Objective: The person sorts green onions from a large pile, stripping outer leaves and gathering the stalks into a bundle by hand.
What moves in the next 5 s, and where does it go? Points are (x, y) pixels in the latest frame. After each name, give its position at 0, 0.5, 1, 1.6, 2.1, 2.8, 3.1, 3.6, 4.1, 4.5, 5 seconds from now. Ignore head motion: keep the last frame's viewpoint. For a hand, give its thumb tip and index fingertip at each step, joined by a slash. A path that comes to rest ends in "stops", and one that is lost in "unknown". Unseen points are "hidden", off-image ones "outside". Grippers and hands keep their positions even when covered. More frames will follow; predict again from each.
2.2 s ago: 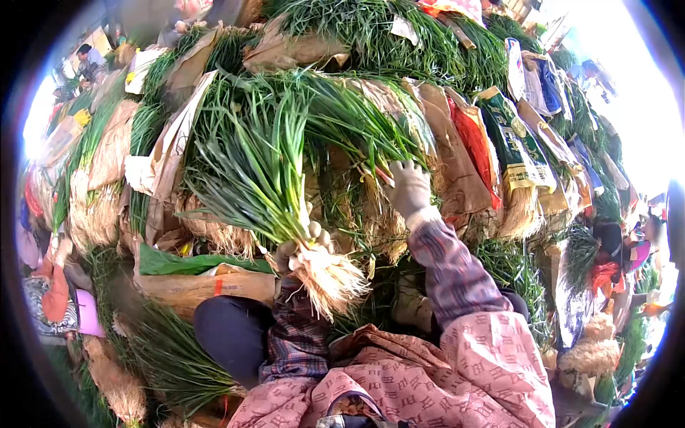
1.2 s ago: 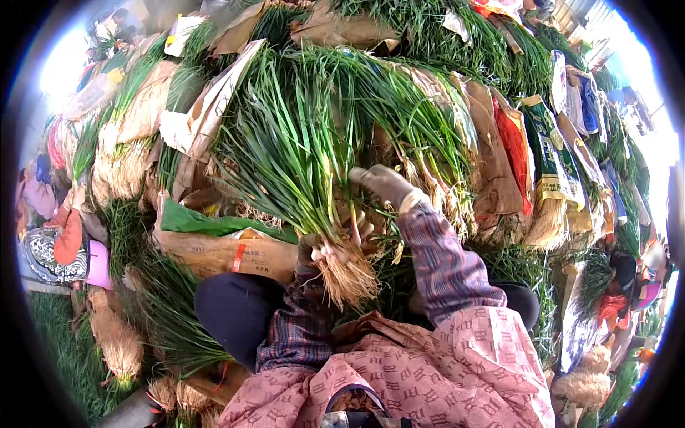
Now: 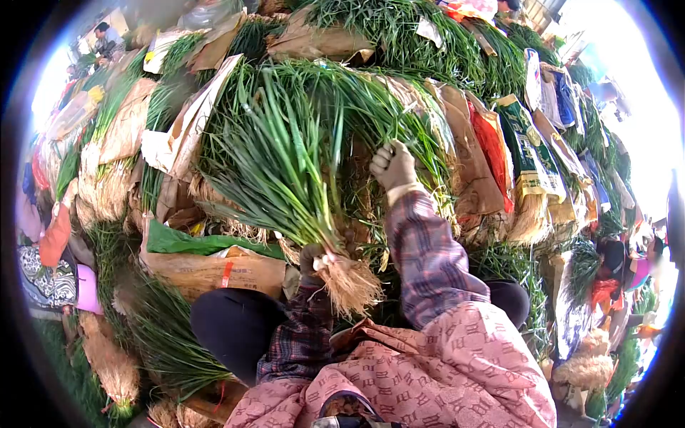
bundle of green onions: (310, 209) (310, 191) (302, 199) (303, 202) (301, 202) (307, 206) (307, 205) (314, 203) (324, 196) (329, 197) (333, 190)
green onion stalk: hidden (368, 136) (373, 154) (334, 170) (334, 176) hidden hidden hidden hidden hidden hidden
green onion stalk: hidden hidden hidden hidden hidden hidden hidden (385, 156) (381, 150) (355, 159) hidden
left hand: (321, 262)/(327, 237) (320, 232)/(341, 197) (311, 235)/(334, 204) (304, 239)/(331, 207) (302, 250)/(334, 209) (317, 242)/(315, 226) (315, 242)/(318, 235) (321, 246)/(327, 243) (336, 242)/(344, 239) (343, 242)/(346, 239) (340, 238)/(345, 228)
right hand: (384, 154)/(385, 155) (384, 179)/(387, 174) (398, 185)/(409, 193) (339, 170)/(332, 171) (378, 222)/(385, 215) (372, 174)/(372, 176) (376, 176)/(382, 176) (388, 207)/(387, 210) (390, 194)/(398, 195) (358, 175)/(363, 174) (418, 242)/(421, 242)

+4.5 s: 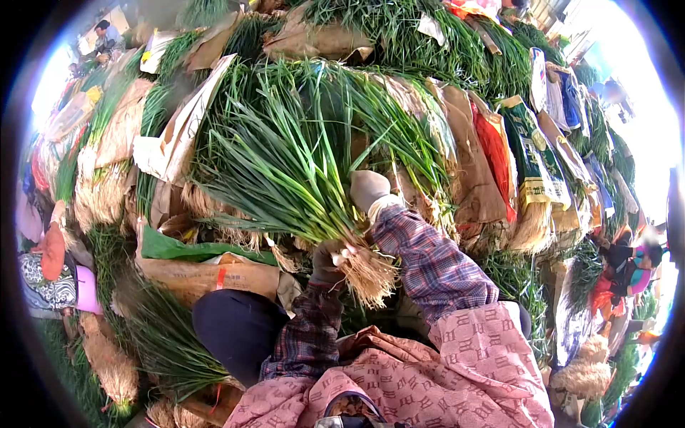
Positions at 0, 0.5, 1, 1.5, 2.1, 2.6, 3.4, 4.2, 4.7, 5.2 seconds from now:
bundle of green onions: (319, 209) (324, 201) (332, 198) (329, 197) (327, 201) (334, 201) (324, 199) (312, 199) (306, 207) (320, 212)
green onion stalk: hidden hidden hidden hidden hidden (406, 158) (370, 153) hidden hidden hidden
green onion stalk: hidden hidden hidden hidden hidden hidden hidden (421, 155) (386, 135) (368, 167)
left hand: (334, 255)/(337, 252) (330, 252)/(336, 241) (343, 245)/(344, 242) (344, 239)/(357, 226) (331, 232)/(366, 206) (332, 237)/(352, 218) (326, 246)/(337, 226) (312, 248)/(326, 229) (314, 251)/(323, 236) (317, 254)/(324, 245)
right hand: (352, 184)/(358, 182) (413, 255)/(416, 255) (383, 208)/(386, 207) (380, 171)/(349, 180) (364, 187)/(356, 183) (411, 188)/(422, 183) (378, 163)/(378, 171) (423, 200)/(437, 190) (382, 169)/(369, 172) (359, 197)/(367, 188)

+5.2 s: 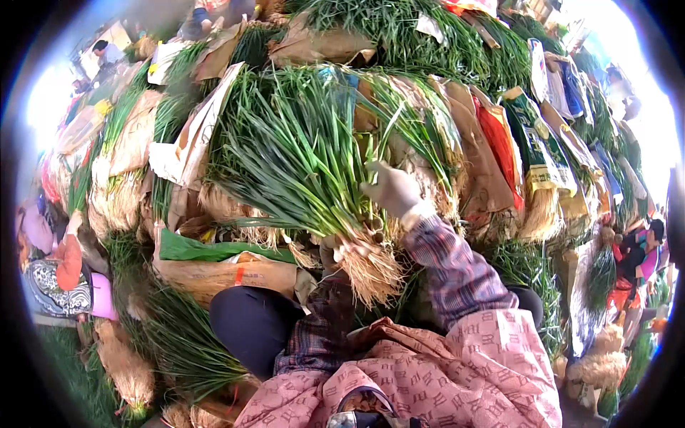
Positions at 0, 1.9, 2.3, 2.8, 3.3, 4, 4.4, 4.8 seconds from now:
bundle of green onions: (334, 205) (334, 212) (336, 209) (320, 211) (339, 203) (333, 212) (333, 238) (339, 251)
left hand: (333, 246)/(339, 237) (328, 250)/(335, 245) (324, 255)/(332, 246) (320, 259)/(364, 227) (348, 250)/(359, 234) (338, 260)/(345, 254) (347, 275)/(348, 272) (352, 287)/(355, 284)
right hand: (370, 189)/(377, 180) (426, 173)/(432, 175) (387, 229)/(382, 221) (455, 184)/(442, 155) (367, 178)/(362, 175) (384, 184)/(390, 189) (365, 210)/(365, 216) (357, 239)/(333, 217)

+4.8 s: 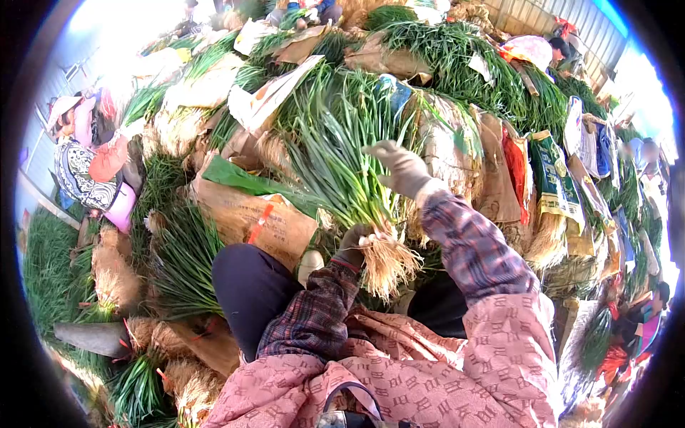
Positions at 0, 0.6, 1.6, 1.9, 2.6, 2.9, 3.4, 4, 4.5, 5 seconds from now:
bundle of green onions: (362, 198) (357, 198) (347, 193) (343, 196) (344, 201) (328, 179) (319, 167) (325, 181) (253, 149) (226, 133)
left hand: (363, 233)/(366, 232) (367, 230)/(380, 232) (346, 237)/(351, 240) (339, 239)/(345, 240) (349, 248)/(368, 248) (329, 244)/(352, 228) (331, 251)/(352, 227) (328, 234)/(353, 228) (238, 151)/(273, 132) (221, 179)/(265, 132)
right hand: (381, 174)/(368, 150) (385, 219)/(382, 203) (392, 200)/(389, 202) (516, 205)/(512, 199) (368, 122)/(366, 119) (495, 118)/(497, 117) (385, 71)/(379, 53) (475, 130)/(472, 122) (295, 185)/(283, 165) (248, 119)/(269, 87)

